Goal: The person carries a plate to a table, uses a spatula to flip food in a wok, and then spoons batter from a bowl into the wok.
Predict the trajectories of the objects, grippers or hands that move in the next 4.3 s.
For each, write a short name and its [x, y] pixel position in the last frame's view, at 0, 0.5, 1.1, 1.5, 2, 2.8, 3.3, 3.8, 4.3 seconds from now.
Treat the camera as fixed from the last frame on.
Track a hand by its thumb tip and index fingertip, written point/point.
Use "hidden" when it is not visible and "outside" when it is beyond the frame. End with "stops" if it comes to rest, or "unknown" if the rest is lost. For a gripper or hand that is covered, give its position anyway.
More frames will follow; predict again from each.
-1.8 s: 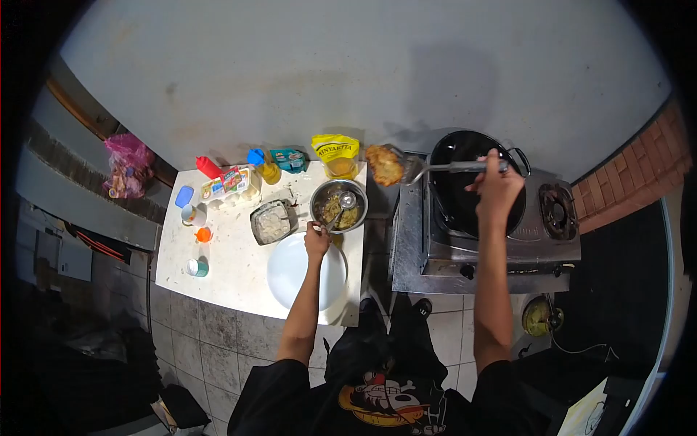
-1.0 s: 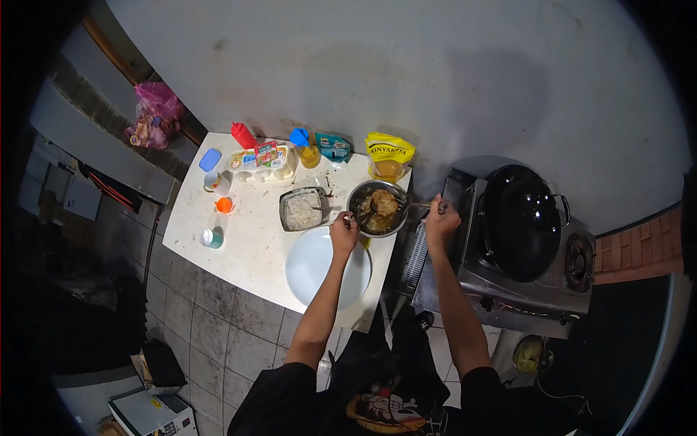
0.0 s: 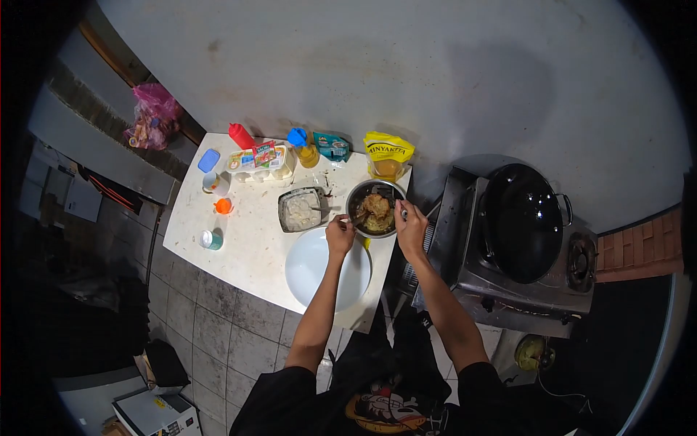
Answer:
slotted metal spatula: [396, 202] [395, 204] [388, 199] [410, 209] [423, 216] [455, 235] [587, 278] [553, 269] [555, 269]
left hand: [350, 223]/[347, 217] [350, 225]/[348, 219] [350, 224]/[348, 218] [352, 221]/[348, 216] [355, 227]/[348, 224] [376, 249]/[374, 247] [461, 238]/[459, 236] [486, 232]/[477, 236] [488, 236]/[475, 239]
right hand: [398, 204]/[403, 202] [397, 210]/[401, 207] [388, 222]/[392, 215] [411, 232]/[416, 226] [436, 238]/[439, 234] [476, 278]/[464, 272] [570, 320]/[576, 310] [560, 291]/[564, 284] [560, 293]/[571, 283]

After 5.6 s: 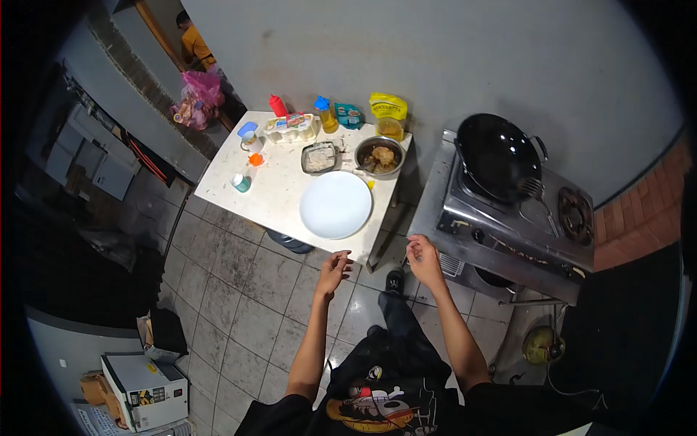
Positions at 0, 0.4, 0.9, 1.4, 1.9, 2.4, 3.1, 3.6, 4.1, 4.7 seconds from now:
square glass batter bowl: [320, 158] [320, 158] [319, 159] [316, 158] [312, 159] [369, 173] [437, 196] [460, 180] [468, 175] [434, 169]
metal batter spoon: [332, 158] [332, 158] [332, 158] [332, 158] [322, 143] [387, 155] [455, 182] [500, 156] [525, 146] [513, 160]
left hand: [347, 254]/[351, 253] [311, 188]/[313, 190] [294, 151]/[298, 161] [289, 152]/[300, 156] [279, 153]/[300, 151] [327, 162]/[359, 150] [399, 184]/[426, 176] [425, 163]/[451, 159] [433, 157]/[456, 154] [401, 162]/[421, 153]
right hand: [409, 248]/[410, 239] [336, 186]/[345, 177] [324, 167]/[339, 160] [324, 156]/[332, 156] [327, 135]/[323, 143] [407, 144]/[399, 152] [488, 163]/[476, 171] [531, 137]/[519, 145] [564, 134]/[552, 138] [523, 153]/[519, 154]

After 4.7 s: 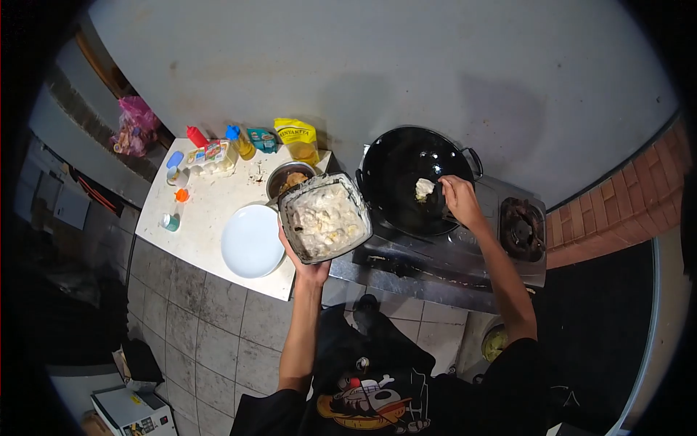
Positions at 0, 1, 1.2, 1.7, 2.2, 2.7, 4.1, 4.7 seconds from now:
square glass batter bowl: [325, 218] [332, 217] [333, 217] [381, 205] [388, 211] [392, 218] [341, 201] [315, 213]
metal batter spoon: [435, 185] [448, 183] [460, 178] [453, 188] [419, 221] [409, 219] [442, 182] [442, 181]
right hand: [445, 179]/[442, 180] [467, 183]/[460, 183] [492, 182]/[482, 181] [506, 195]/[487, 193] [450, 230]/[438, 225] [456, 216]/[441, 219] [468, 176]/[459, 180] [460, 175]/[453, 179]

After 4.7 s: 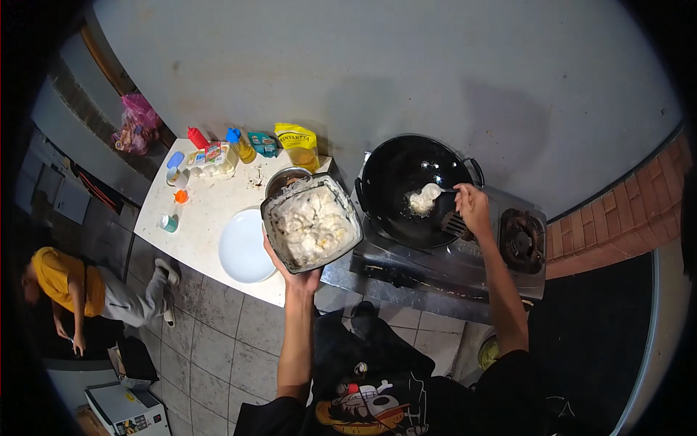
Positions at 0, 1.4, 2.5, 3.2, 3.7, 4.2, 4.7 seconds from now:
square glass batter bowl: [311, 222] [310, 225] [312, 224] [310, 225] [308, 226] [312, 224] [234, 224]
metal batter spoon: [443, 191] [444, 190] [454, 187] [448, 188] [456, 181] [381, 200] [254, 215]
left hand: [263, 232]/[292, 209] [261, 240]/[287, 215] [260, 236]/[289, 209] [259, 238]/[287, 212] [258, 240]/[286, 214] [261, 228]/[292, 208] [199, 224]/[224, 210]
right hand: [462, 186]/[455, 190] [464, 193]/[457, 193] [473, 193]/[467, 191] [464, 184]/[459, 186] [477, 180]/[471, 181] [433, 190]/[415, 195] [267, 205]/[265, 211]

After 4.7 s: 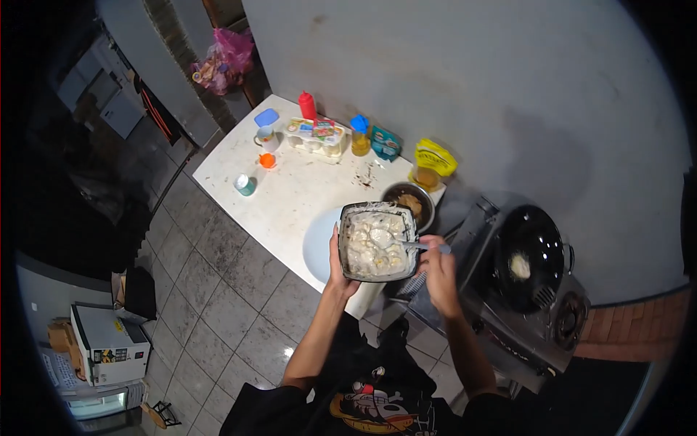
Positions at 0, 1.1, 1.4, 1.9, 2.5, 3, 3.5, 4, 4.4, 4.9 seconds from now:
slotted metal spatula: [548, 311] [548, 311] [548, 311] [548, 311] [540, 310] [536, 306] [561, 305] [565, 295] [565, 290] [566, 297]
square glass batter bowl: [377, 242] [337, 183] stops
metal batter spoon: [407, 243] [356, 183] stops
left hand: [333, 226]/[364, 219] [313, 186]/[319, 186] [302, 180]/[302, 180] [443, 211]/[446, 207] [494, 258]/[490, 250] [499, 255]/[488, 256] [501, 260]/[491, 258] [499, 253]/[489, 255] stops
right hand: [432, 242]/[419, 242] [345, 194]/[350, 187] [359, 197]/[357, 194] [546, 315]/[551, 303] [545, 340]/[553, 328] [542, 335]/[548, 327] [566, 339]/[571, 335] [567, 329]/[568, 329] [570, 317]/[570, 314] [572, 329]/[569, 325]

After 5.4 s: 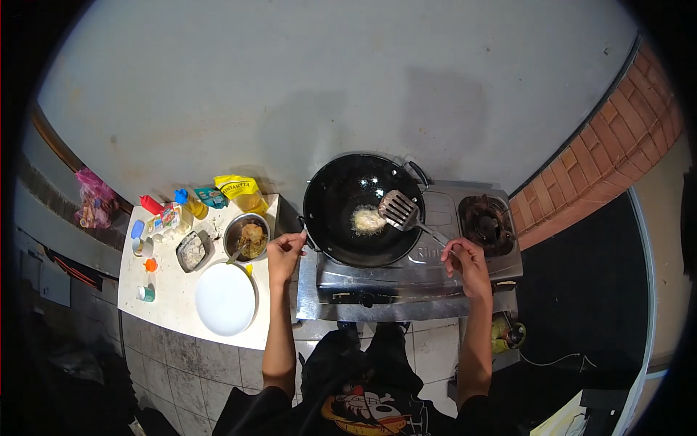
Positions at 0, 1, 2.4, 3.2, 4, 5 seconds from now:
right hand: [456, 245]/[448, 252] [445, 244]/[443, 245] [434, 247]/[435, 242] [426, 241]/[428, 237] [417, 238]/[420, 235] [430, 234]/[432, 231]

